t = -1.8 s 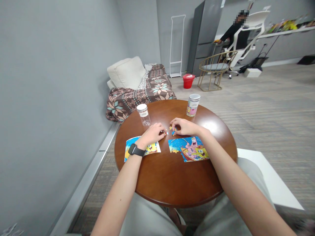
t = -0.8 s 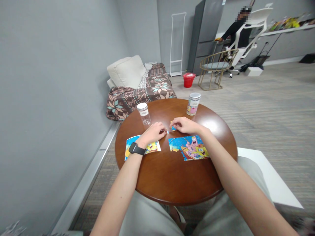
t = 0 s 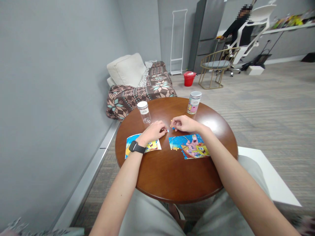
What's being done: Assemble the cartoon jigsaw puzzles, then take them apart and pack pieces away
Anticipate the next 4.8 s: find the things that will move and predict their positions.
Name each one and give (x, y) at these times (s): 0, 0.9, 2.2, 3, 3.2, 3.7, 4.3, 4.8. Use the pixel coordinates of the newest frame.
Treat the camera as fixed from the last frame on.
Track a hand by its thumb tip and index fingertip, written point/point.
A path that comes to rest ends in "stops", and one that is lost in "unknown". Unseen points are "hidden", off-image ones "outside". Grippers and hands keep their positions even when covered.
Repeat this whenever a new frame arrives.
left hand: (166, 131)/(166, 132) (167, 130)/(167, 132) (162, 128)/(165, 129) (162, 128)/(165, 130) (162, 128)/(165, 130) (162, 128)/(164, 131) (162, 128)/(164, 131) (167, 125)/(166, 127)
right hand: (176, 128)/(172, 128) (175, 129)/(172, 129) (178, 123)/(174, 123) (179, 125)/(176, 124) (178, 125)/(176, 126) (174, 122)/(173, 119) (175, 125)/(173, 125) (168, 126)/(169, 123)

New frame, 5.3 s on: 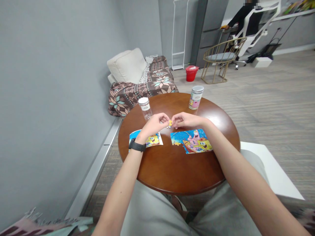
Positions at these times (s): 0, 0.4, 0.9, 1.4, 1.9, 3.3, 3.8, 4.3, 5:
yellow jigsaw piece: (170, 123) (177, 143) (173, 144) (174, 147) stops
left hand: (169, 124)/(170, 123) (175, 144)/(176, 146) (171, 146)/(174, 146) (173, 158)/(178, 151) (174, 158)/(178, 151) (167, 124)/(166, 128) (159, 147)/(165, 137) (167, 125)/(164, 122) (167, 125)/(166, 124)
right hand: (174, 128)/(172, 126) (174, 129)/(172, 128) (176, 132)/(171, 131) (176, 132)/(171, 132) (176, 132)/(171, 132) (177, 120)/(174, 120) stops

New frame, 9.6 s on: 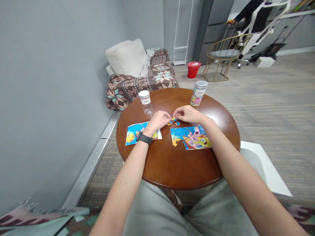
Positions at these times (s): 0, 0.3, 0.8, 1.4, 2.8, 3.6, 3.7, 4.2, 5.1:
right hand: (178, 118)/(173, 119) (177, 117)/(173, 119) (178, 117)/(173, 119) (179, 118)/(173, 119) (181, 117)/(177, 117) (181, 114)/(179, 115) (181, 114)/(179, 115) (181, 114)/(179, 115) (185, 112)/(183, 114)

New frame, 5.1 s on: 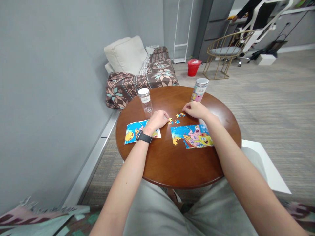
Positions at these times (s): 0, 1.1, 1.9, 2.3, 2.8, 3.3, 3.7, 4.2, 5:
right hand: (186, 111)/(183, 112) (178, 118)/(179, 119) (180, 118)/(179, 117) (181, 117)/(180, 116) (191, 110)/(186, 110) (189, 113)/(186, 114) (187, 113)/(185, 114) (177, 116)/(174, 115) (174, 120)/(170, 118)

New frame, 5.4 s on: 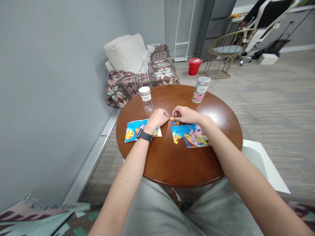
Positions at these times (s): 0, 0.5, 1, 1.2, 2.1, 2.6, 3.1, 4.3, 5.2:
yellow jigsaw piece: (172, 118) (173, 117) (174, 117) (175, 118) (180, 138) stops
left hand: (168, 119)/(169, 119) (169, 119)/(170, 119) (171, 118)/(171, 119) (171, 121)/(171, 122) (177, 139)/(172, 133) (177, 139)/(172, 133) (177, 139)/(172, 133) (177, 139)/(171, 133) (179, 132)/(172, 131)
right hand: (173, 120)/(173, 118) (176, 116)/(176, 116) (176, 117)/(176, 116) (178, 117)/(175, 117) (185, 139)/(181, 141) (182, 140)/(178, 140) (181, 141)/(180, 141) (182, 142)/(181, 145) (192, 123)/(188, 129)

